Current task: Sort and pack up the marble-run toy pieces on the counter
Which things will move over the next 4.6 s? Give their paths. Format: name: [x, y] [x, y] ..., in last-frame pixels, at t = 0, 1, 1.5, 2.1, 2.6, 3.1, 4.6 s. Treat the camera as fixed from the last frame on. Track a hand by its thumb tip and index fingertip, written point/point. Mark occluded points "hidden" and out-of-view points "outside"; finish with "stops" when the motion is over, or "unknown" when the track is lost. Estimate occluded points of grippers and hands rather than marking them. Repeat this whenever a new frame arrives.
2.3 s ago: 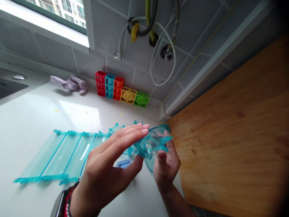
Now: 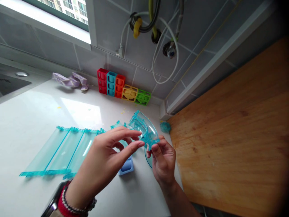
curved teal track tube: [144, 128] [140, 129] [140, 123] [141, 114] [142, 117] stops
straight teal track half: [43, 152] [43, 152] [43, 152] [43, 152] [43, 152] [43, 152] [73, 125]
left hand: [141, 140]/[141, 134] [140, 139]/[142, 141] [135, 139]/[140, 139] [139, 146]/[142, 133] [149, 173]/[151, 167] outside [150, 214]/[147, 199]
right hand: [153, 145]/[154, 149] [151, 142]/[149, 146] [143, 144]/[146, 136] [141, 117]/[144, 110] [138, 110]/[141, 103] [66, 158]/[58, 150] [76, 127]/[70, 130]

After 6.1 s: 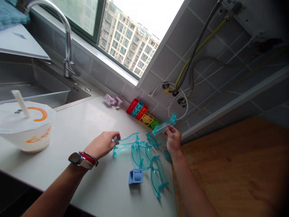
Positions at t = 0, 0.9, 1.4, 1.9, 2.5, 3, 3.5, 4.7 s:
straight teal track half: [164, 125] [165, 171] stops
straight teal track half: hidden [141, 161] [144, 151] [147, 145] [144, 154] [143, 153] [144, 154] [130, 130]
straight teal track half: hidden [152, 162] [160, 151] [170, 148] [168, 157] [168, 157] [165, 154] [149, 130]
left hand: [118, 142]/[119, 142] [149, 154]/[146, 146] [150, 148]/[144, 149] [148, 152]/[143, 147] [151, 146]/[150, 147] [148, 145]/[148, 142] [151, 150]/[148, 145] [124, 127]/[130, 123]
right hand: [164, 126]/[166, 127] [149, 156]/[146, 153] [156, 154]/[152, 153] [155, 155]/[152, 152] [156, 156]/[152, 154] [155, 156]/[154, 159] [153, 159]/[155, 165] [147, 160]/[142, 165]

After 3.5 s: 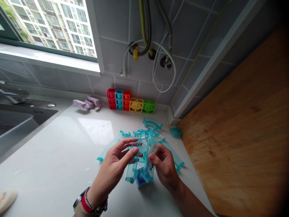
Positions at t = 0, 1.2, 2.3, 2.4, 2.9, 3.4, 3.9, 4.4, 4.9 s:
straight teal track half: [134, 157] [107, 134] [134, 142] [133, 143] [133, 145] [133, 143] [132, 145] stops
straight teal track half: [150, 157] [108, 133] [139, 142] [138, 141] [136, 142] stops
left hand: [139, 148]/[139, 141] [94, 136]/[98, 126] [141, 156]/[132, 137] [139, 154]/[131, 132] [128, 137]/[131, 131] [121, 136]/[127, 128] [133, 152]/[120, 130] [130, 159]/[118, 130] [131, 158]/[116, 126]
right hand: [149, 156]/[155, 160] [143, 160]/[140, 167] [144, 157]/[143, 142] [145, 158]/[143, 144] [151, 157]/[141, 149] [151, 163]/[150, 158] [152, 164]/[149, 152] [156, 164]/[150, 150] [155, 163]/[149, 149]

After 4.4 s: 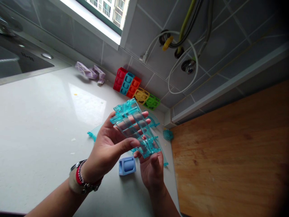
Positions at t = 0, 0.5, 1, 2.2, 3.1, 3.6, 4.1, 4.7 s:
straight teal track half: [134, 130] [133, 130] [141, 134] [100, 96] [84, 109] stops
straight teal track half: [139, 127] [139, 127] [144, 132] [100, 95] [84, 108] stops
wavy teal track half: [96, 134] [96, 134] [96, 134] [96, 134] [96, 134] [96, 134] [127, 137] [125, 137]
wavy teal track half: hidden hidden hidden [111, 134] [111, 134] hidden hidden [121, 133]
left hand: [139, 140]/[130, 109] [140, 139]/[129, 103] [137, 139]/[137, 113] [87, 111]/[75, 92] [99, 137]/[98, 129] [115, 127]/[112, 126] [111, 123]/[108, 121] [109, 126]/[104, 126]
right hand: [155, 154]/[148, 140] [153, 154]/[148, 139] [158, 147]/[156, 135] [138, 149]/[148, 131] [118, 168]/[114, 165] [120, 165]/[114, 167] [126, 154]/[124, 152] [129, 146]/[129, 138]

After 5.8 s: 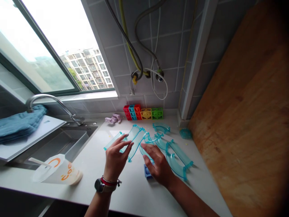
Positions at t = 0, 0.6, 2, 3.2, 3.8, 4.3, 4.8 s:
wavy teal track half: [130, 138] [138, 143] [141, 152] [145, 146] [150, 144] [151, 144] [120, 145]
wavy teal track half: [138, 145] [144, 146] [149, 150] [150, 144] [152, 143] [153, 143] [120, 144]
left hand: [133, 144]/[133, 142] [138, 148]/[139, 146] [136, 145]/[140, 144] [141, 143]/[143, 142] [149, 152]/[148, 143] [152, 160]/[143, 144] [114, 158]/[112, 150]
right hand: [146, 157]/[140, 145] [147, 159]/[141, 148] [148, 152]/[151, 146] [147, 149]/[149, 151] [155, 142]/[155, 144] [155, 143]/[152, 145] [159, 141]/[149, 148]

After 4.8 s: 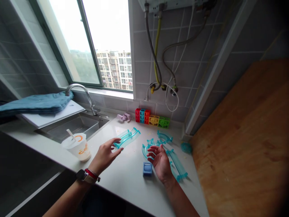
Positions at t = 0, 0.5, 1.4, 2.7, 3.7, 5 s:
straight teal track half: [178, 163] [178, 163] hidden [186, 141] [189, 151] [180, 152]
wavy teal track half: [129, 139] [127, 148] stops
wavy teal track half: [129, 138] [128, 147] [125, 147] stops
left hand: [123, 148]/[122, 141] [121, 155]/[121, 151] [109, 156]/[111, 155] [111, 161]/[112, 157] [110, 160]/[112, 157] [115, 164]/[114, 162]
right hand: [162, 144]/[153, 148] [156, 147]/[151, 149] [151, 146]/[153, 147] [177, 142]/[182, 138] [182, 158]/[186, 152] [188, 163]/[186, 161]

